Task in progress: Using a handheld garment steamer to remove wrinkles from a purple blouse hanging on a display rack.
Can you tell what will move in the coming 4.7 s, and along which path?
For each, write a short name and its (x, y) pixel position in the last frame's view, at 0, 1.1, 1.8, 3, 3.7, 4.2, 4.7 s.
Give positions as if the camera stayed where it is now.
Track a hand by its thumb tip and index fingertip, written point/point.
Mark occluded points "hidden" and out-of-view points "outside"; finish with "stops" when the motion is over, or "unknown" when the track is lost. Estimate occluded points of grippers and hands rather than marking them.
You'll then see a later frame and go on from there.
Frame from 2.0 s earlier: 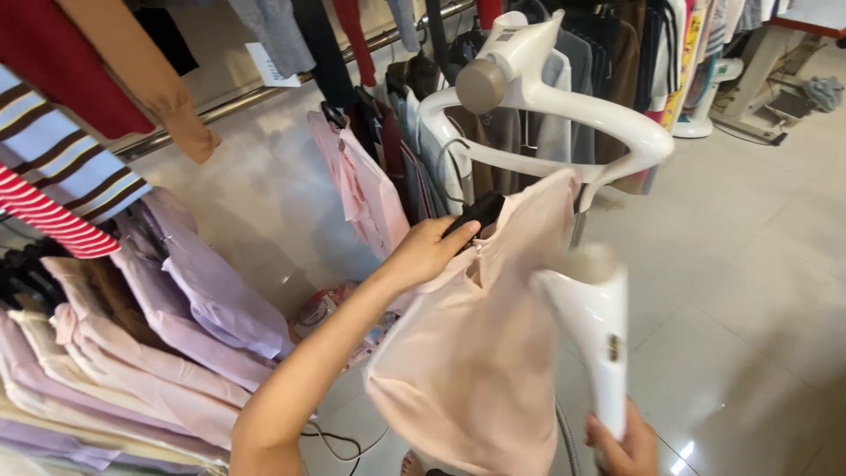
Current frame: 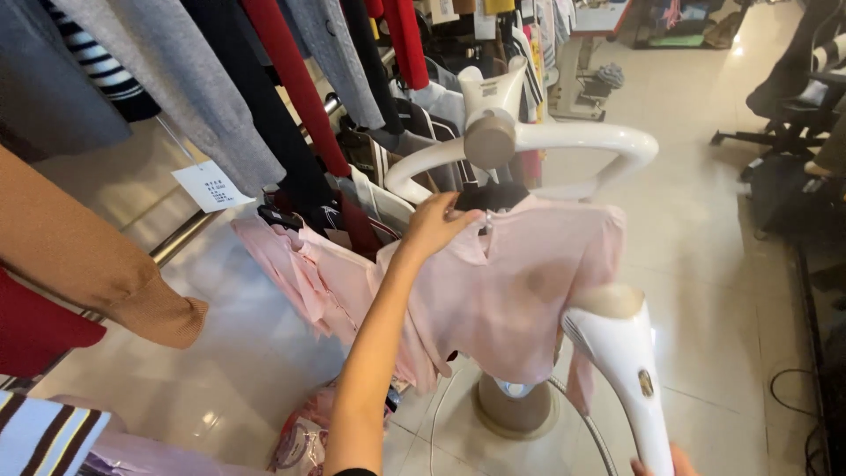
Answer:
white handheld steamer head: (627, 357) (601, 252) (542, 265) (529, 291) (567, 273) (574, 269) (556, 279)
pale pink keyhole blouse: (509, 291) (508, 300) (480, 292) (480, 303) (502, 296) stops
left hand: (476, 215)/(459, 196) (496, 224)/(492, 210) (469, 216)/(470, 217) (481, 219)/(482, 221) stops
right hand: (632, 454)/(644, 435) (604, 350)/(612, 352) (570, 356)/(585, 347) (545, 383)/(567, 382) (568, 363)/(586, 358) (577, 358)/(591, 355) (564, 363)/(571, 363)

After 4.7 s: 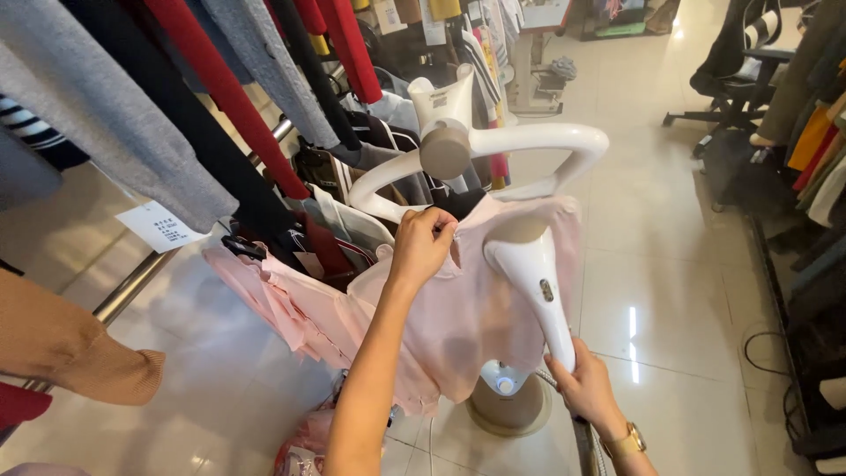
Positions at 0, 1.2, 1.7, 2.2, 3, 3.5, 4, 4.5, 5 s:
white handheld steamer head: (533, 275) (462, 304) (504, 303) (442, 311) (453, 306) (387, 360) (428, 318) (461, 305) (462, 302)
pale pink keyhole blouse: (476, 297) (495, 283) (518, 267) (508, 281) (483, 291) (467, 303) (476, 294) (441, 325) (442, 325)
left hand: (449, 226)/(451, 229) (370, 294)/(369, 292) (403, 335)/(403, 336) (412, 350)/(406, 357) (320, 417)/(328, 433) (321, 421)/(327, 442) (327, 426)/(333, 448) (317, 428)/(325, 450) (315, 430)/(320, 455)
right hand: (550, 358)/(556, 357) (500, 384)/(519, 383) (531, 394)/(535, 387) (488, 401)/(501, 392) (483, 397)/(495, 391) (443, 443)/(453, 433) (453, 416)/(460, 408) (477, 395)/(484, 395) (481, 394)/(485, 394)

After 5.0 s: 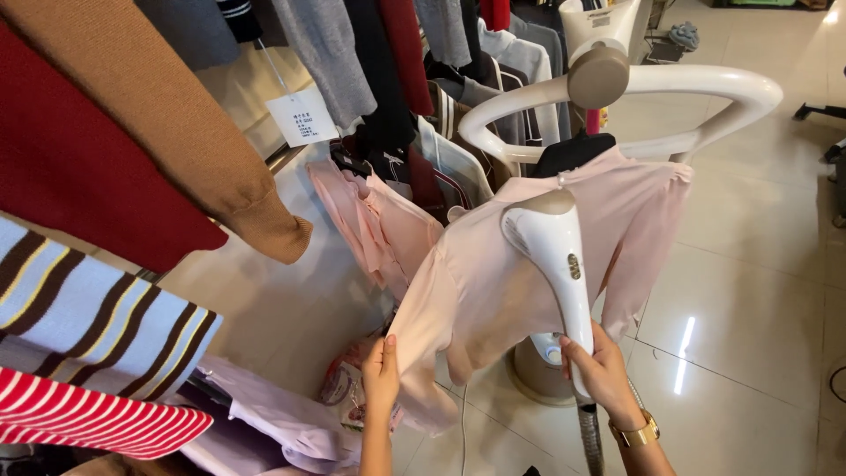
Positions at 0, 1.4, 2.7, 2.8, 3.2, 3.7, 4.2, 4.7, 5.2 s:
white handheld steamer head: (558, 249) (490, 317) (533, 284) (560, 265) (480, 339) (514, 303) (515, 454) (506, 370) (497, 397)
pale pink keyhole blouse: (526, 271) (547, 254) (569, 252) (576, 241) (570, 253) (589, 252) (558, 249) (557, 259) (540, 262)
left hand: (391, 340)/(391, 363) (401, 339)/(399, 363) (428, 358)/(422, 353) (442, 373)/(433, 364) (452, 409)/(438, 429) (460, 472)/outside outside outside outside
right hand: (563, 340)/(565, 341) (536, 397)/(536, 387) (566, 371)/(564, 362) (577, 356)/(580, 362) (538, 416)/(538, 405) (576, 381)/(579, 380) outside/(604, 475) (577, 430)/(574, 421) (568, 444)/(563, 433)

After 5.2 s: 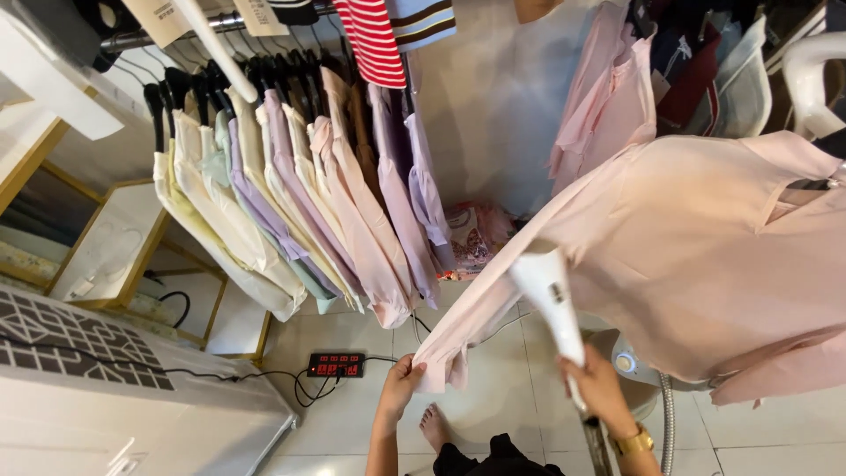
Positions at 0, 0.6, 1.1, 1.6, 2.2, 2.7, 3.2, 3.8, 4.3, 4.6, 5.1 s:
white handheld steamer head: (549, 288) (464, 337) (568, 254) (488, 337) (478, 347) (618, 252) (479, 318) (575, 256) (618, 313) (720, 289) (804, 338)
pale pink keyhole blouse: (707, 251) (711, 252) (712, 256) (714, 250) (717, 243) (719, 252) (714, 247) (716, 254) (731, 260) (737, 248) (741, 246)
left hand: (423, 364)/(427, 363) (414, 357)/(416, 353) (413, 357)/(415, 358) (397, 350)/(398, 349) (394, 343)/(394, 345) (386, 352)/(386, 353) (392, 361)/(389, 362) (385, 365)/(384, 366) (404, 345)/(409, 326) (618, 302)/(622, 297) (593, 248)/(589, 240)
right hand: (560, 360)/(564, 356) (506, 402)/(510, 395) (567, 333)/(575, 337) (531, 406)/(537, 394) (525, 417)/(533, 409) (608, 334)/(614, 338) (516, 391)/(525, 386) (581, 340)/(590, 332) (622, 389)/(625, 393) (684, 386)/(683, 397) (749, 430)/(743, 438)

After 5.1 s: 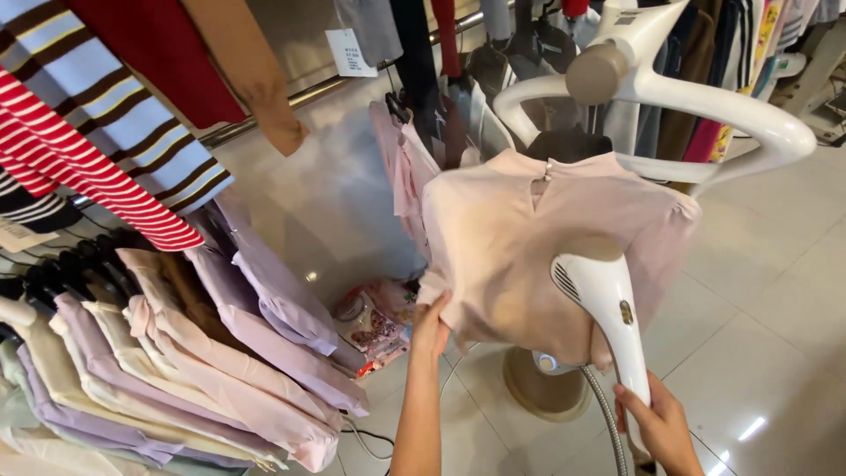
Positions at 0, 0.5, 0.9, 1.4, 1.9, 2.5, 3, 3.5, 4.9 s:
white handheld steamer head: (607, 295) (482, 281) (546, 254) (540, 260) (545, 258) (538, 260) (497, 321) (452, 364) (528, 349)
pale pink keyhole blouse: (542, 245) (544, 271) (546, 276) (560, 274) (553, 277) (555, 271) (534, 277) (516, 271) (547, 258)
left hand: (449, 296)/(445, 290) (417, 354)/(419, 359) (420, 370)/(424, 362) (420, 375)/(424, 366) (421, 373)/(425, 367) (418, 372)/(415, 389) (385, 357)/(387, 381) (348, 349)/(338, 393) (467, 363)/(461, 361)
right hand: (616, 387)/(619, 395) (522, 368)/(538, 365) (556, 349)/(573, 354) (554, 356)/(565, 360) (559, 349)/(568, 359) (559, 358)/(563, 359) (539, 410)/(541, 401) (504, 440)/(514, 437) (569, 441)/(573, 440)

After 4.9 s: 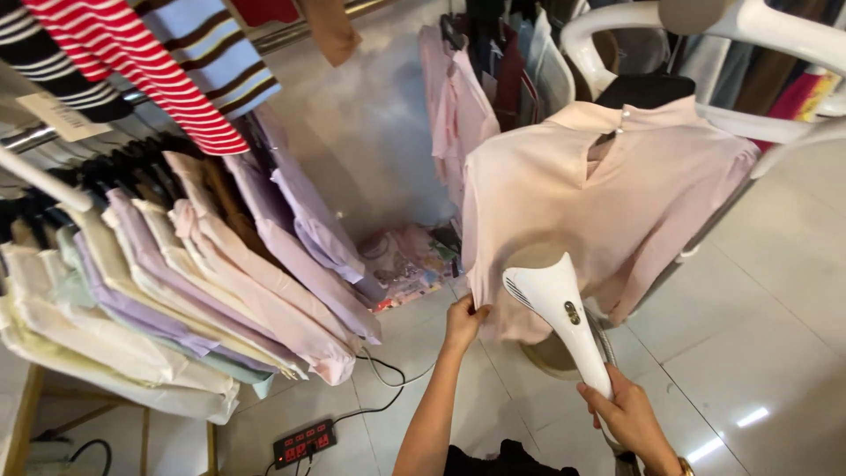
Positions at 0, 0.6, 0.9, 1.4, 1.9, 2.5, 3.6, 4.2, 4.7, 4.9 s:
white handheld steamer head: (555, 297) (502, 341) (504, 295) (465, 352) (452, 369) (449, 376) (496, 358) (543, 312) (484, 335) (550, 287)
pale pink keyhole blouse: (588, 212) (591, 201) (579, 202) (575, 220) (572, 216) (561, 214) stops
left hand: (488, 306)/(482, 304) (490, 373)/(484, 384) (462, 389)/(461, 392) (432, 397)/(430, 390) (417, 389)/(418, 384) (396, 385)/(398, 380) (384, 375)/(386, 371) (377, 385)/(378, 380) (379, 399)/(378, 394) (383, 411)/(382, 406)
right hand: (582, 387)/(586, 388) (542, 408)/(552, 406) (534, 369)/(540, 364) (513, 406)/(520, 397) (506, 418)/(516, 412) (502, 427)/(514, 423) (526, 416)/(538, 414) (550, 375)/(560, 377) (517, 396)/(520, 383) (551, 358)/(555, 357)

